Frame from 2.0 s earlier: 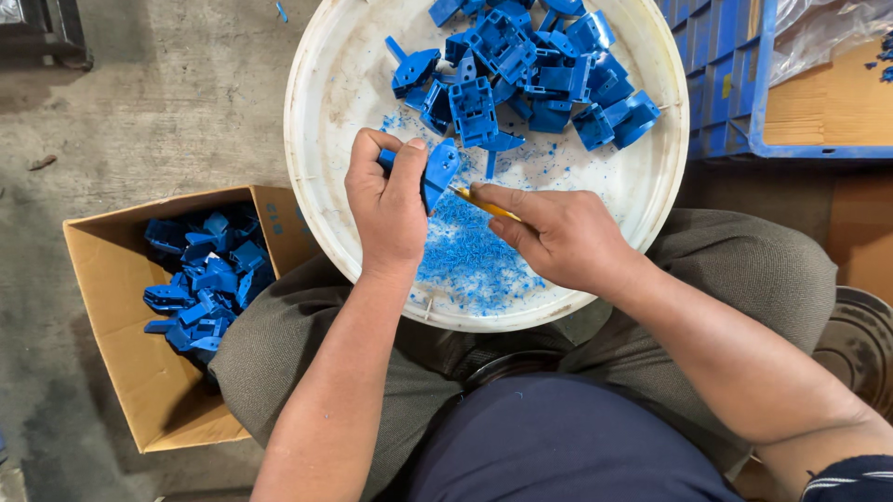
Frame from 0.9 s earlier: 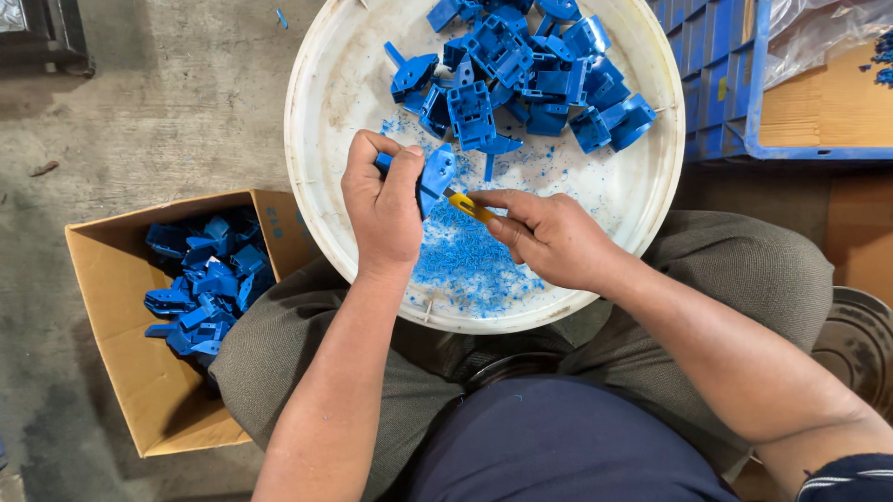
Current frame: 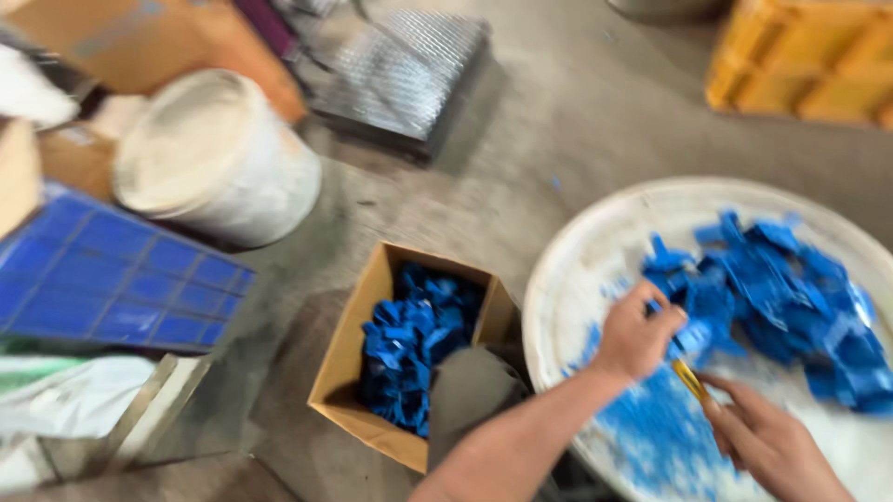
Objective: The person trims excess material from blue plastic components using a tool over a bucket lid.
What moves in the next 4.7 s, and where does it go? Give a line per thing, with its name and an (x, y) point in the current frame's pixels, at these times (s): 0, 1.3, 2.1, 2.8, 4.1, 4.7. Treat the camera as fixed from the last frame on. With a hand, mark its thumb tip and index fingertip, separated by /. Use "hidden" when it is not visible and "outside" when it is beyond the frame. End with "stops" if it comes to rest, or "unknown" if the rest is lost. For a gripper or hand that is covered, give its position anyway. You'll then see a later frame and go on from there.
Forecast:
blue plastic component: (675, 332) (660, 329) (650, 338) (650, 335) (653, 334) (661, 342)
yellow utility knife: (689, 381) (710, 382) (669, 379) (675, 378) (681, 379) (750, 373)
left hand: (675, 308)/(665, 309) (673, 319)/(678, 315) (648, 313)/(644, 316) (646, 312)/(639, 314) (650, 313)/(642, 314) (665, 322)/(666, 324)
right hand: (702, 400)/(697, 375) (725, 406)/(718, 363) (678, 400)/(662, 361) (683, 401)/(668, 362) (689, 402)/(671, 362) (737, 403)/(726, 380)

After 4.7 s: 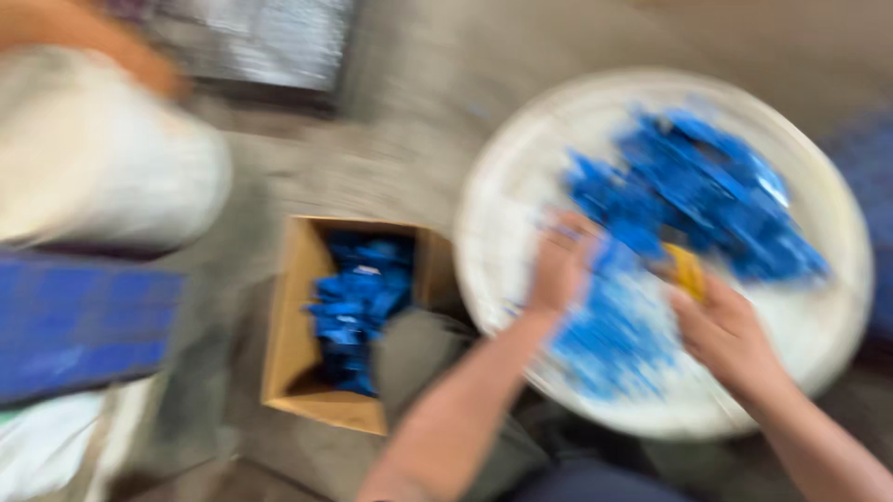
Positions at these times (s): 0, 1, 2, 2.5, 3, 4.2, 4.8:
blue plastic component: (600, 258) (628, 272) stops
yellow utility knife: (684, 271) (690, 267) (640, 294) (643, 291) (643, 284) (654, 287) (652, 288)
left hand: (602, 237)/(603, 238) (666, 321)/(658, 256) (656, 326)/(649, 263) (669, 318)/(649, 263) (675, 313)/(644, 256) (665, 323)/(649, 255) (665, 323)/(649, 258)
right hand: (673, 302)/(663, 282) (693, 289)/(683, 265) (653, 308)/(660, 289) (654, 302)/(661, 283) stops

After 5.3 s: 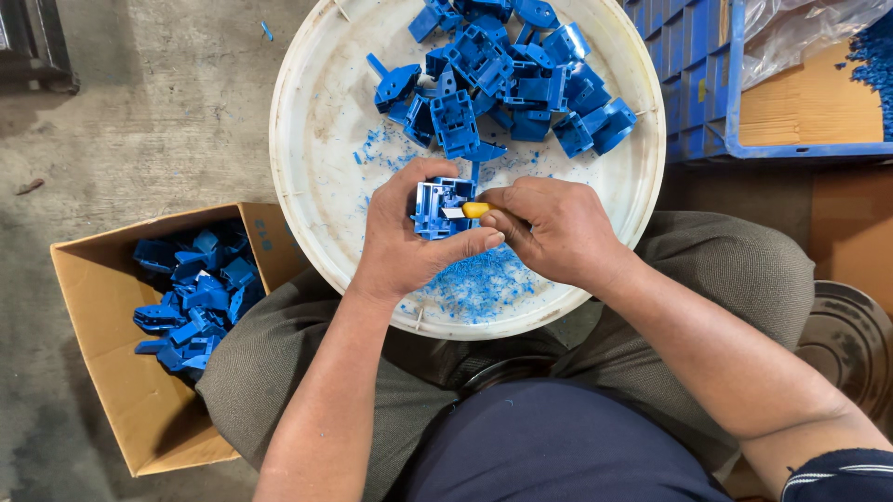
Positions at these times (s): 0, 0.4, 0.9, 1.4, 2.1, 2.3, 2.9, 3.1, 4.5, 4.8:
left hand: (495, 242)/(459, 181) (496, 228)/(453, 182) (504, 221)/(447, 184) (497, 233)/(452, 182) (499, 236)/(457, 184) (498, 237)/(458, 185) (497, 238)/(458, 184) (496, 234)/(453, 184) (473, 223)/(460, 181) (473, 224)/(460, 181)
right hand: (486, 220)/(482, 201) (495, 222)/(482, 201) (491, 218)/(481, 195) (494, 219)/(487, 201) (494, 218)/(487, 199) (493, 216)/(487, 199) (492, 219)/(488, 199) (491, 217)/(486, 201) (485, 205)/(500, 212) (488, 207)/(502, 214)

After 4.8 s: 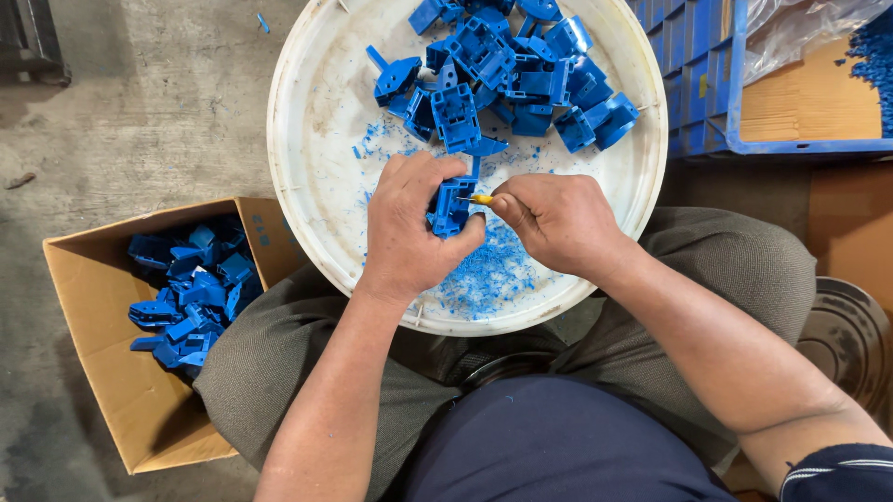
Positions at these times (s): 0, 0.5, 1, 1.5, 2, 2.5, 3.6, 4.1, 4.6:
left hand: (474, 217)/(461, 174) (472, 217)/(462, 175) (472, 217)/(462, 176) (493, 221)/(457, 176) (504, 213)/(450, 172) (509, 224)/(459, 175) (502, 223)/(454, 167) stops
right hand: (489, 200)/(503, 207) (488, 201)/(505, 207) (487, 200)/(503, 206) (489, 205)/(479, 179) (493, 200)/(492, 200) (487, 196)/(490, 208) (493, 201)/(487, 186) stops

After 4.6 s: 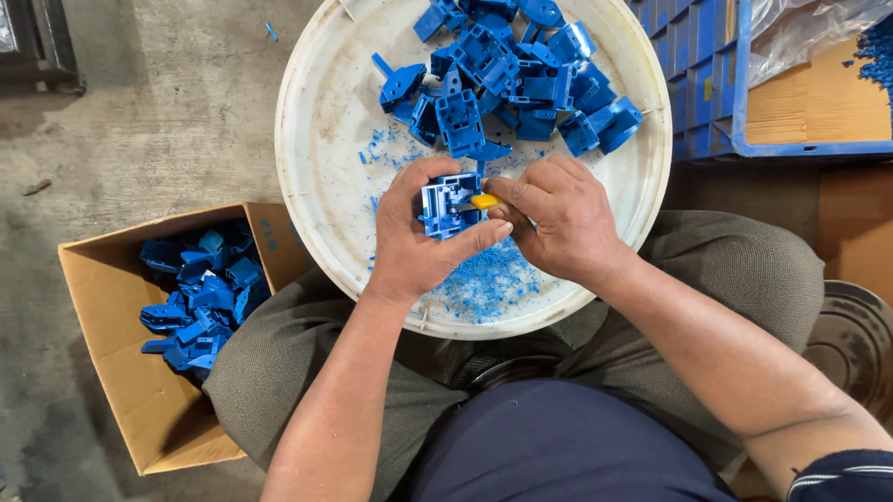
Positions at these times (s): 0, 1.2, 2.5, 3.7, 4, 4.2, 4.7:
yellow utility knife: (484, 201) (479, 205) (498, 214) (477, 225) (477, 227) (482, 223) (495, 213)
left hand: (503, 232)/(457, 174) (501, 230)/(456, 176) (504, 243)/(483, 183) (494, 245)/(470, 188) (492, 248)/(469, 191) (493, 253)/(469, 191) (501, 263)/(471, 189)
right hand: (496, 212)/(490, 187) (499, 218)/(485, 198) (512, 229)/(506, 222) (493, 238)/(486, 219) (494, 240)/(491, 217) (495, 237)/(491, 219) (499, 225)/(501, 209)

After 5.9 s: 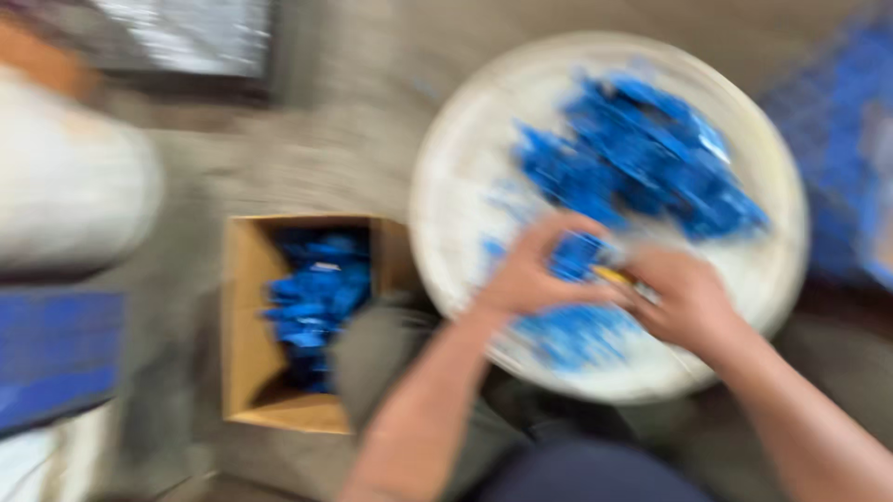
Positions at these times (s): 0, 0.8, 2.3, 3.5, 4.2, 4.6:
blue plastic component: (576, 257) (610, 267) (563, 238) (555, 233) (555, 253) (273, 267)
yellow utility knife: (614, 278) (653, 249) (622, 251) (587, 256) (597, 262) (599, 214)
left hand: (614, 298)/(602, 233) (641, 325)/(624, 265) (570, 229)/(568, 212) (568, 227)/(564, 202) (563, 232)/(556, 222) (313, 248)/(275, 246)
right hand: (613, 288)/(620, 272) (624, 272)/(630, 243) (587, 275)/(589, 254) (590, 262)/(577, 275) (571, 286)/(580, 254) (587, 229)/(598, 198)

